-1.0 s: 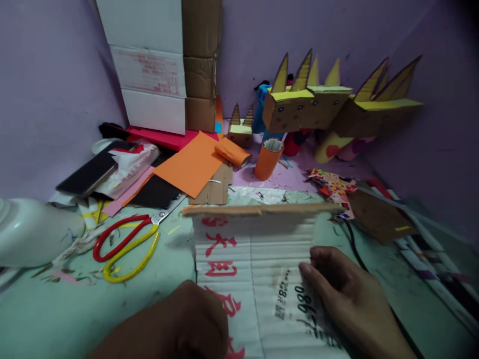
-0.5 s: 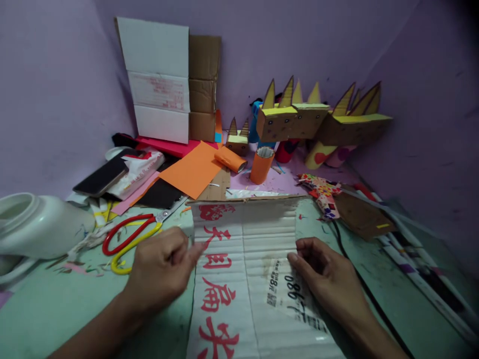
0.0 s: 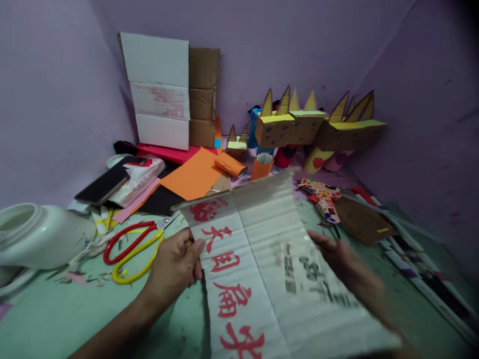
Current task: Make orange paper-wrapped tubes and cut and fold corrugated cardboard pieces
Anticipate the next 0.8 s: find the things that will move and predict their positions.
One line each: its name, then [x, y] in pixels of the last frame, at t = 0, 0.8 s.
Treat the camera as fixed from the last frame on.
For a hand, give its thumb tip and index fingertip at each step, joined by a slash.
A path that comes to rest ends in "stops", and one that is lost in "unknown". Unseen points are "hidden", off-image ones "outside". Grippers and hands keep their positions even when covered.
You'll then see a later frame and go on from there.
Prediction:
white corrugated cardboard with red emblem: [262, 274] [252, 238]
right hand: [333, 237]/[305, 237] [276, 266]/[274, 234]

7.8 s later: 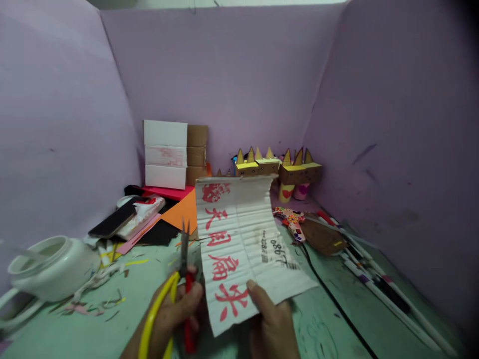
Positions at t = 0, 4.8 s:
red and yellow scissors: [181, 277] [217, 308]
left hand: [204, 285]/[202, 269] [199, 338]/[217, 301]

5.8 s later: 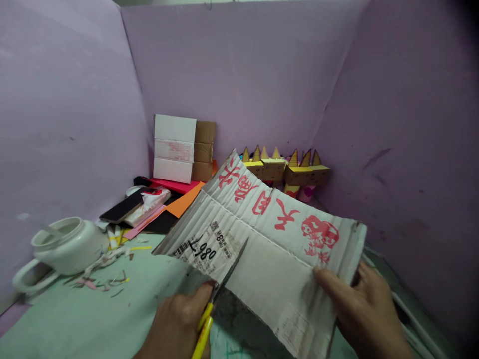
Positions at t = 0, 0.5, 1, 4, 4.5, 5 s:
red and yellow scissors: [214, 297] [214, 302] [210, 306] [142, 237] stops
white corrugated cardboard with red emblem: [267, 249] [265, 255] [260, 255] [266, 264] [263, 284] [252, 286]
left hand: [198, 316]/[210, 306] [209, 311]/[217, 302] [208, 309]/[206, 327] [172, 234]/[174, 231] [220, 282]/[232, 276] [241, 306]/[247, 307]
right hand: [316, 263]/[308, 244] [314, 267]/[310, 246] [304, 277]/[303, 254] [279, 238]/[275, 244] [260, 251]/[261, 260] [246, 250]/[238, 240]

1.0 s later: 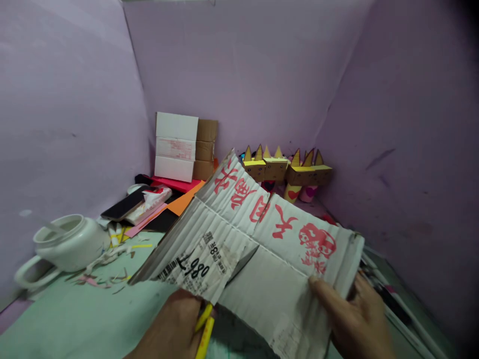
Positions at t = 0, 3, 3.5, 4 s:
red and yellow scissors: [211, 304] [143, 235] stops
white corrugated cardboard with red emblem: [262, 254] [267, 263] [265, 284] [253, 285]
left hand: [209, 308]/[207, 325] [173, 232]/[176, 230] [222, 280]/[234, 275] [242, 305]/[248, 306]
right hand: [307, 277]/[306, 254] [280, 237]/[276, 244] [261, 250]/[262, 259] [248, 249]/[239, 239]

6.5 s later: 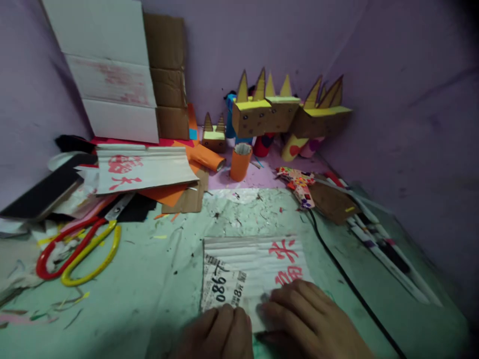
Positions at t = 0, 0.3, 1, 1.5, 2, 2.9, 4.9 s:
white corrugated cardboard piece with 0867 label: [253, 279] [261, 279] [259, 269] [250, 261] [245, 254] [247, 258] [259, 256]
left hand: [239, 330]/[246, 326] [239, 340]/[250, 328] [233, 299]/[242, 305] [242, 259]/[244, 264] [234, 256]/[240, 247] [228, 261]/[247, 241] unknown
right hand: [278, 327]/[262, 309] [298, 335]/[269, 318] [301, 322]/[267, 300] [268, 276]/[255, 264] [260, 256]/[249, 238] [268, 264]/[252, 243] [276, 273]/[249, 247]

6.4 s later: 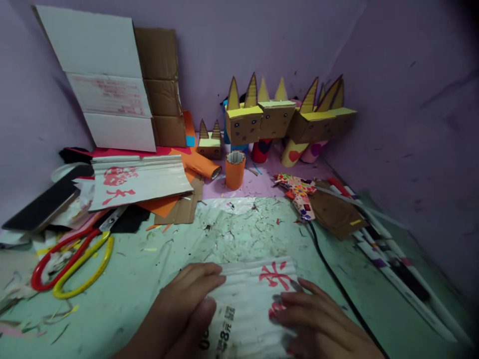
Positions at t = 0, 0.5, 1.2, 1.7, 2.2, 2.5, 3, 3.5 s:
white corrugated cardboard with red emblem: [139, 181] [139, 181] [198, 241] [229, 267] [230, 278] [221, 280] [221, 270] [232, 280]
white corrugated cardboard piece with 0867 label: [249, 309] [235, 303] [219, 294] hidden hidden hidden hidden hidden
left hand: [209, 299]/[228, 279] [185, 277]/[201, 255] [152, 283]/[177, 256] [213, 323]/[229, 289] [203, 334]/[230, 305] [212, 317]/[230, 311] [228, 296]/[220, 249] [224, 294]/[224, 251]

